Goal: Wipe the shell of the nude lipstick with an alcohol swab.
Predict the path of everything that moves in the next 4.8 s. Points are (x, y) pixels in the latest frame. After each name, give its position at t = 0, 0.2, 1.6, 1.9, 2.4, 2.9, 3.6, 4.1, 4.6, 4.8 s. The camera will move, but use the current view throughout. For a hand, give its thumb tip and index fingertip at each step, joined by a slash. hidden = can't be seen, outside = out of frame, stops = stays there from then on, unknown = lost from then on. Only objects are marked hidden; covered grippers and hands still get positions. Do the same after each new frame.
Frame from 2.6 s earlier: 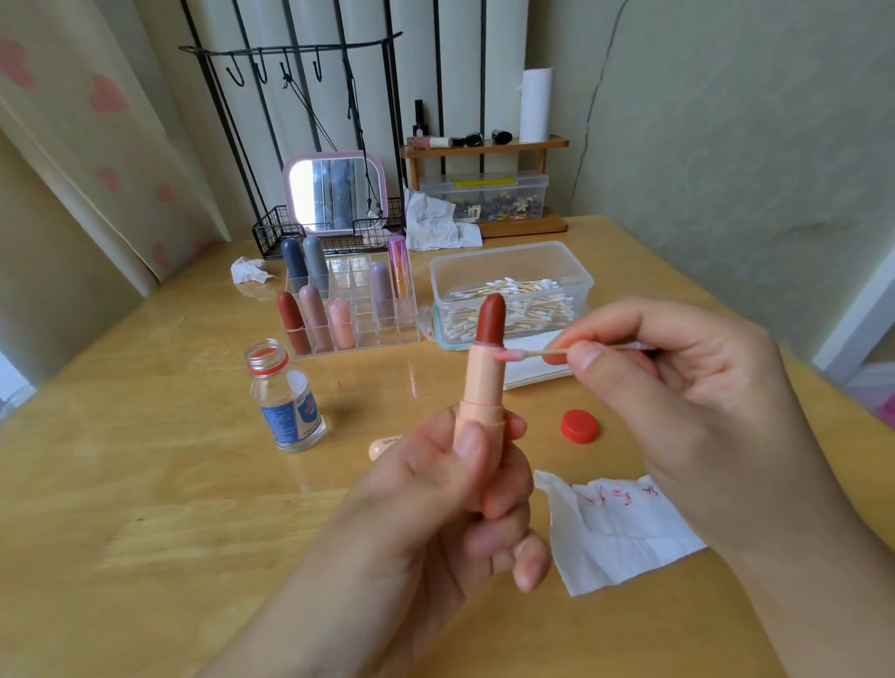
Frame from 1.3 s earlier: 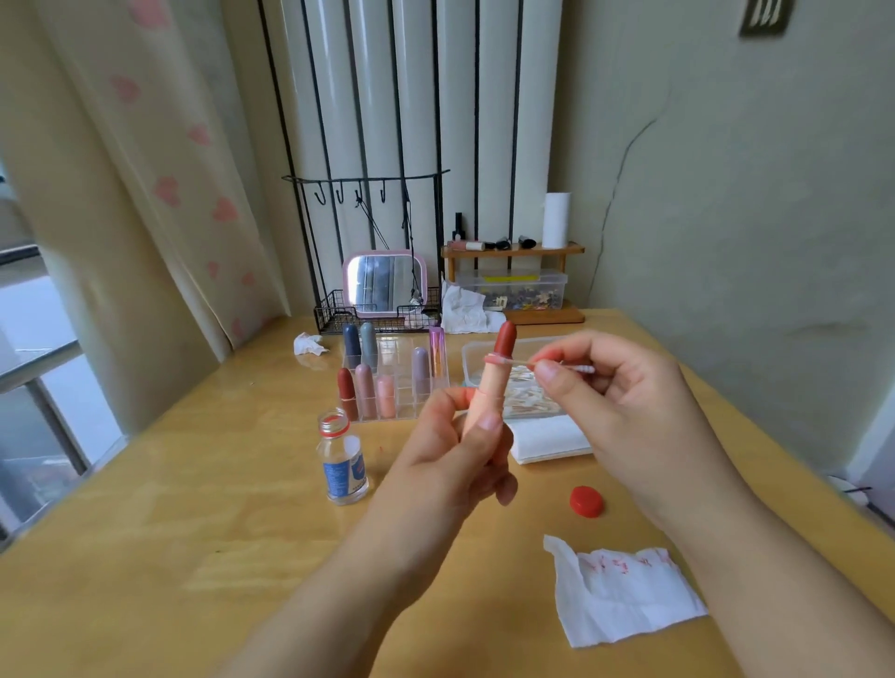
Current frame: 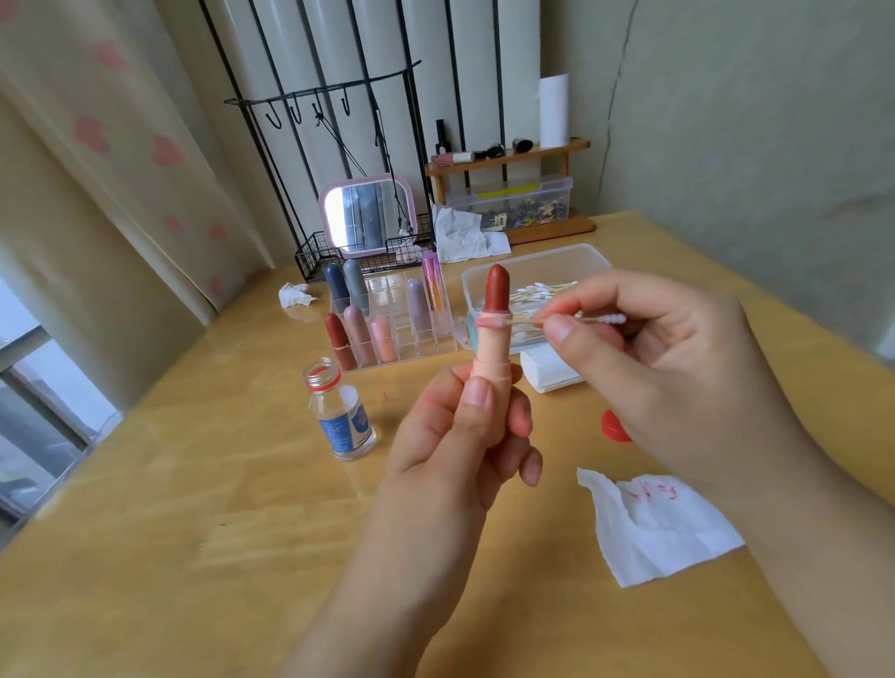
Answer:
pink-stained cotton swab: (551, 320) (561, 312) (559, 334) (563, 327) (564, 323) (566, 310) (561, 344) (567, 308) (562, 344) (565, 315)
left hand: (484, 381)/(532, 382) (483, 379)/(527, 382) (491, 383)/(558, 386) (512, 378)/(543, 382) (501, 371)/(570, 383) (533, 387)/(525, 409) (517, 403)/(512, 410) (518, 383)/(564, 380) (530, 395)/(520, 388) (514, 399)/(528, 398)
right hand: (550, 324)/(535, 330) (559, 315)/(543, 320) (565, 333)/(547, 345) (559, 326)/(550, 340) (560, 327)/(551, 339) (570, 312)/(550, 325) (553, 338)/(549, 360) (558, 312)/(553, 327) (554, 341)/(550, 356) (563, 314)/(552, 335)

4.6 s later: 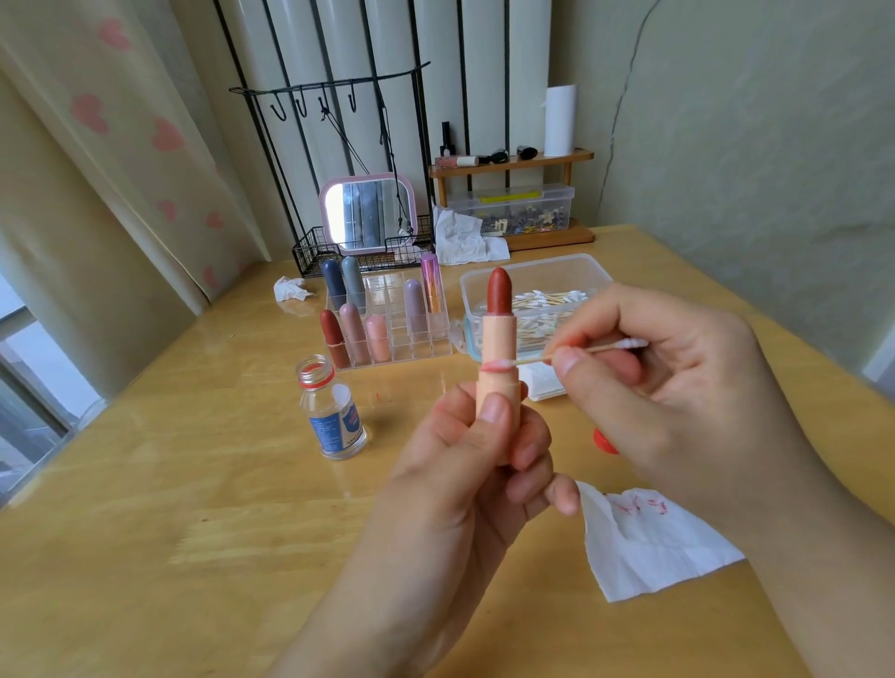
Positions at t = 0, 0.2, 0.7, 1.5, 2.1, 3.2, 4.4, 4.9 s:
pink-stained cotton swab: (564, 354) (568, 324) (569, 341) (570, 328) (573, 318) (586, 346) (548, 358) (554, 357)
left hand: (530, 404)/(518, 395) (513, 407)/(525, 406) (511, 406)/(525, 400) (523, 399)/(520, 402) (497, 381)/(565, 384) (498, 380)/(558, 382) (487, 392)/(527, 392) (492, 395)/(550, 396)
right hand: (556, 351)/(551, 365) (566, 324)/(554, 344) (561, 338)/(554, 359) (560, 332)/(556, 350) (571, 324)/(555, 341) (585, 346)/(581, 368) (532, 367)/(539, 393) (527, 363)/(549, 394)

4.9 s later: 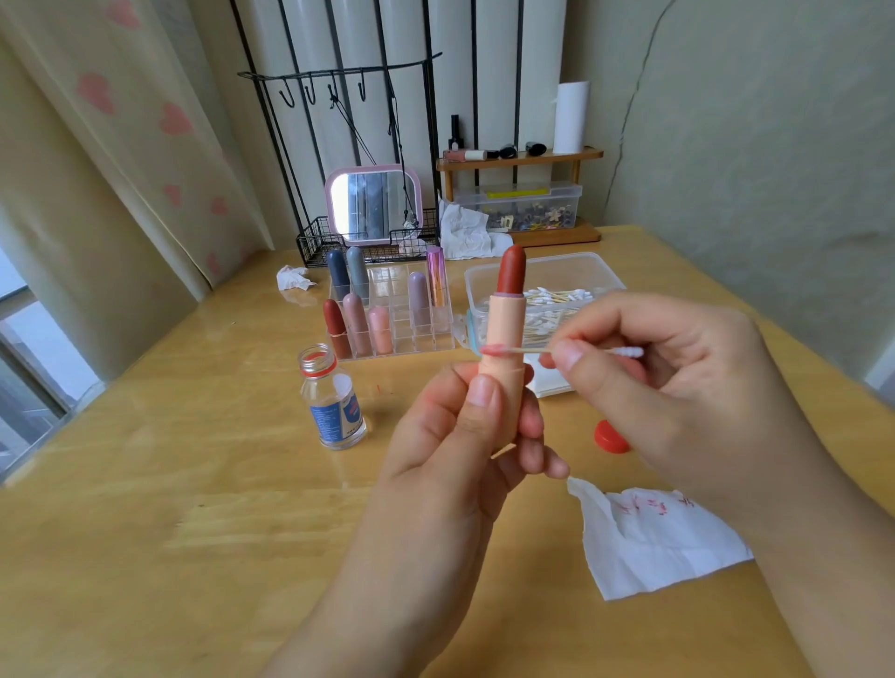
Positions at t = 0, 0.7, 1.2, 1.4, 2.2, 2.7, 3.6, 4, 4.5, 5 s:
nude lipstick tube: (503, 347) (501, 346) (494, 347) (501, 348) (498, 346) (493, 344) (466, 340) (465, 345) (463, 343) (473, 330)
pink-stained cotton swab: (562, 351) (592, 342) (580, 346) (566, 349) (568, 348) (584, 350) (559, 359) (561, 374) (532, 365) (557, 364)
left hand: (499, 388)/(556, 390) (511, 372)/(531, 382) (481, 358)/(551, 360) (530, 378)/(524, 401) (528, 382)/(539, 389) (507, 387)/(527, 385) (493, 383)/(473, 388) (499, 389)/(474, 397) (491, 380)/(462, 386) (483, 374)/(496, 383)
right hand: (535, 357)/(556, 388) (586, 344)/(572, 365) (577, 346)/(561, 365) (564, 352)/(548, 373) (570, 350)/(561, 377) (579, 349)/(571, 369) (553, 360)/(545, 386) (538, 376)/(552, 407) (522, 369)/(524, 398) (551, 367)/(548, 396)

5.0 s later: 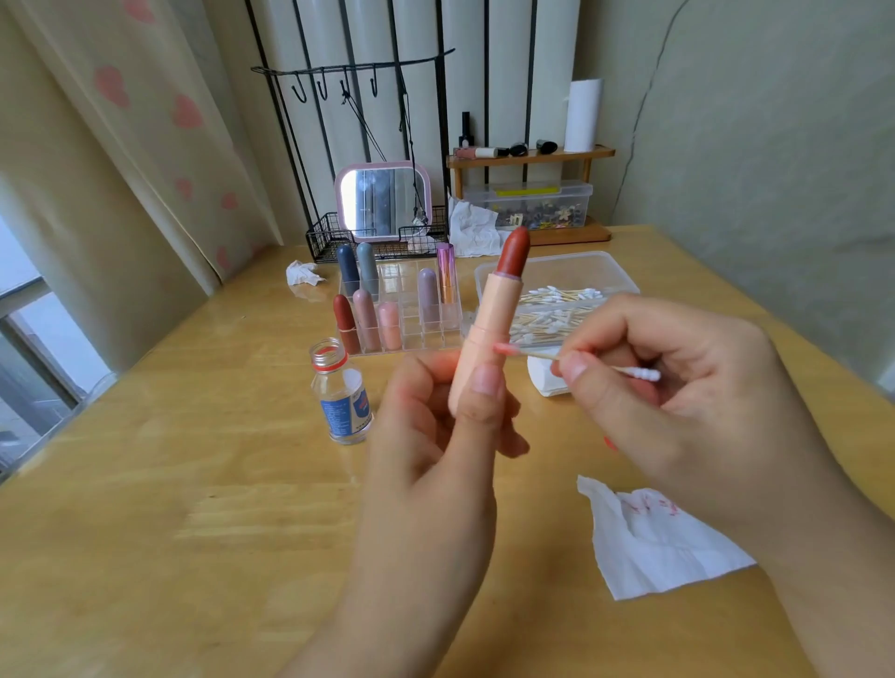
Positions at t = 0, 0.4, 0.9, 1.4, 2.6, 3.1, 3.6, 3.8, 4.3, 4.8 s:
nude lipstick tube: (489, 326) (499, 331) (510, 324) (518, 331) (517, 325) (516, 323) (535, 340) (517, 330) (499, 331) (507, 332)
pink-stained cotton swab: (575, 361) (559, 355) (583, 345) (579, 356) (603, 337) (569, 354) (568, 354) (581, 356) (586, 339) (592, 350)
left hand: (501, 369)/(511, 379) (484, 356)/(544, 379) (503, 372)/(565, 381) (496, 375)/(574, 382) (526, 392)/(552, 362) (515, 376)/(563, 370) (516, 363)/(582, 369) (513, 368)/(568, 379) (491, 355)/(551, 391) (500, 362)/(555, 395)
right hand: (568, 364)/(564, 393) (540, 364)/(548, 389) (568, 342)/(571, 371) (560, 362)/(572, 394) (584, 336)/(575, 359) (553, 361)/(554, 394) (549, 357)/(556, 388) (562, 356)/(563, 388) (583, 337)/(559, 361) (590, 353)/(575, 376)

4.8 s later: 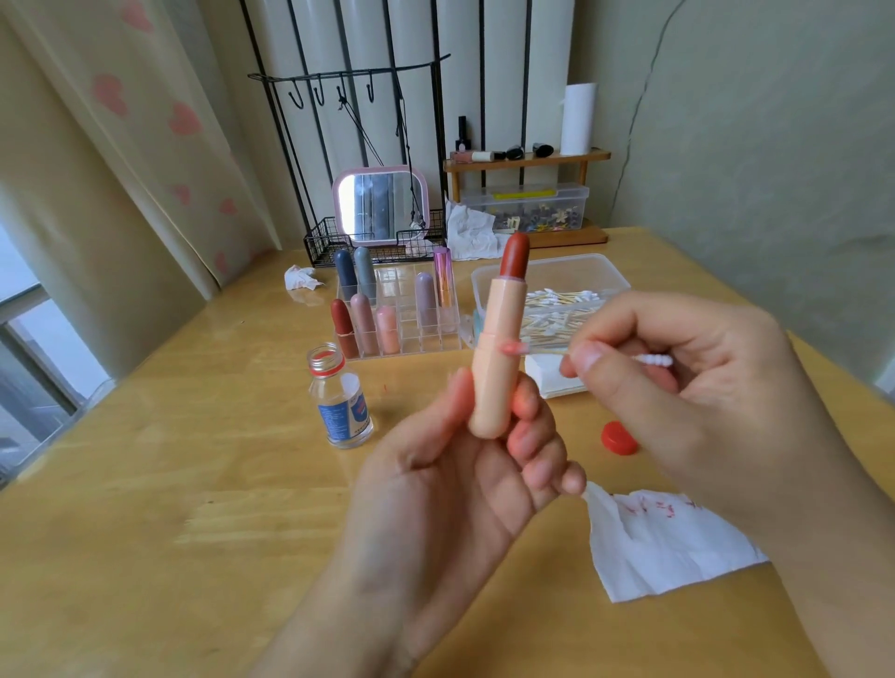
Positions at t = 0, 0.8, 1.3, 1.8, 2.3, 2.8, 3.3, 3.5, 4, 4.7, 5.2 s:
nude lipstick tube: (499, 337) (460, 321) (504, 393) (503, 405) stops
nude lipstick cap: hidden hidden hidden hidden hidden (436, 407) (426, 436) (425, 447) (429, 442) (434, 440) (424, 439)
pink-stained cotton swab: (585, 354) (572, 323) (593, 336) (593, 340) (589, 344) (565, 361) (497, 404) (488, 441) (502, 415) (494, 434) (552, 465)
left hand: (494, 366)/(549, 399) (472, 365)/(495, 367) (511, 413)/(508, 407) (517, 425)/(493, 408) (463, 425)/(452, 377) (435, 393)/(462, 399) (434, 403)/(464, 433) (438, 412)/(462, 445) (437, 414)/(463, 441) (438, 412)/(458, 439) (433, 423)/(431, 419)
right hand: (582, 356)/(569, 379) (571, 326)/(558, 350) (602, 334)/(582, 351) (596, 340)/(582, 359) (592, 343)/(579, 361) (552, 357)/(544, 383) (513, 403)/(506, 423) (501, 432)/(489, 447) (500, 419)/(494, 438) (491, 438)/(499, 447) (544, 458)/(545, 469)

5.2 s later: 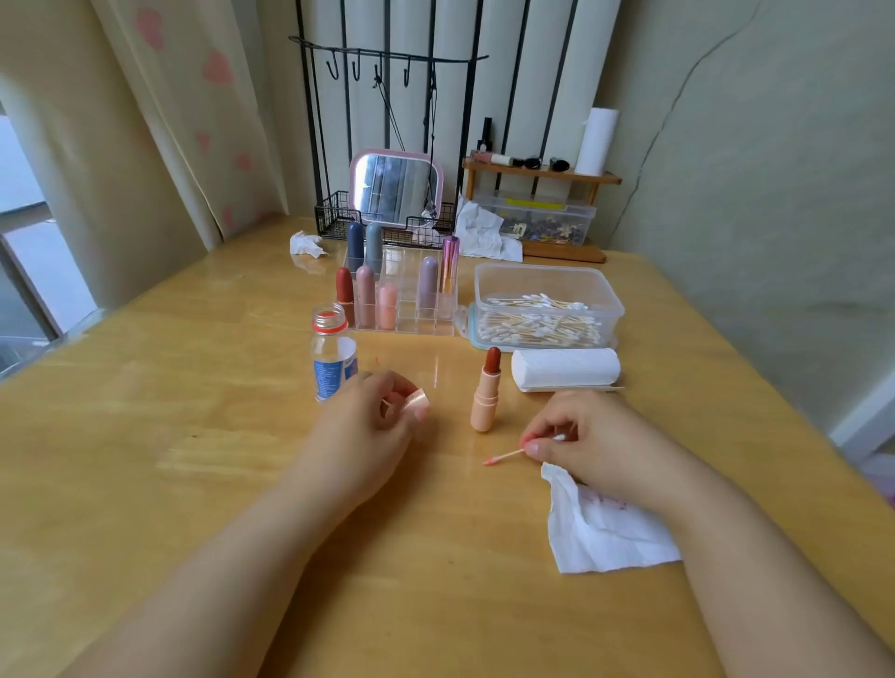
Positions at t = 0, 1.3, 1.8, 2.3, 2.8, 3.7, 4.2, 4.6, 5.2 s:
nude lipstick tube: (487, 391) (492, 357) (490, 375) (485, 377) (391, 329) (406, 344) (427, 360) (437, 362) (403, 226)
nude lipstick cap: (413, 404) hidden hidden hidden (403, 406) (472, 298) (443, 325) (449, 321) (412, 190)
left hand: (421, 395)/(419, 392) (477, 380)/(504, 415) (486, 365)/(517, 371) (502, 419)/(494, 394) (396, 341)/(408, 343) (408, 353)/(412, 354) (430, 360)/(438, 372) (438, 363)/(419, 349) (314, 228)/(308, 232)
right hand: (518, 442)/(518, 451) (483, 351)/(463, 355) (482, 357)/(463, 368) (491, 358)/(467, 367) (455, 401)/(446, 372) (464, 308)/(469, 293) (437, 343)/(433, 306) (437, 357)/(434, 307) (408, 205)/(409, 182)

